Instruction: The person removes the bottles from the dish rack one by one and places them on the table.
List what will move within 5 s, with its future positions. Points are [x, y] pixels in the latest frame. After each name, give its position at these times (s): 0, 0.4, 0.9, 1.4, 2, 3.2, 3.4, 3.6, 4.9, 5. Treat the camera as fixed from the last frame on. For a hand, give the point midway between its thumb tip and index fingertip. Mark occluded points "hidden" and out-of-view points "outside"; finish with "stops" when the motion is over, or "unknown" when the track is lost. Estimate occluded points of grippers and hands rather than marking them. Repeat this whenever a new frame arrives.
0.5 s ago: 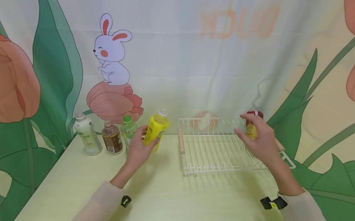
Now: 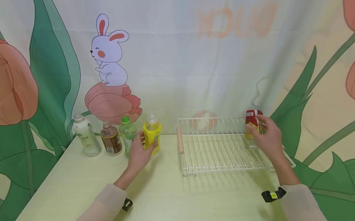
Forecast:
red and gold label bottle: [252, 127] [252, 127] [253, 127] [251, 126] [250, 126] [236, 111] [228, 113] [211, 120] [186, 152] [187, 152]
left hand: [154, 135] [154, 138] [154, 138] [153, 138] [152, 138] [153, 126] [155, 122] [166, 124] [185, 148] [184, 148]
right hand: [246, 119] [250, 121] [250, 126] [249, 128] [246, 130] [239, 119] [232, 120] [221, 125] [197, 147] [196, 147]

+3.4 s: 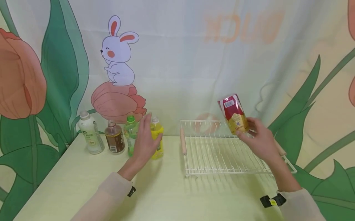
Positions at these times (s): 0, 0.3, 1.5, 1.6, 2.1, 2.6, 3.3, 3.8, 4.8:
red and gold label bottle: [235, 116] [219, 123] [194, 152] [194, 152] [191, 148] [176, 142] [174, 139] [173, 140] [175, 144]
left hand: [159, 123] [171, 125] [188, 150] [188, 150] [185, 146] [176, 143] [174, 141] [174, 141] [175, 144]
right hand: [236, 124] [225, 129] [200, 149] [200, 149] [201, 144] [209, 140] [213, 155] [217, 166] [220, 170]

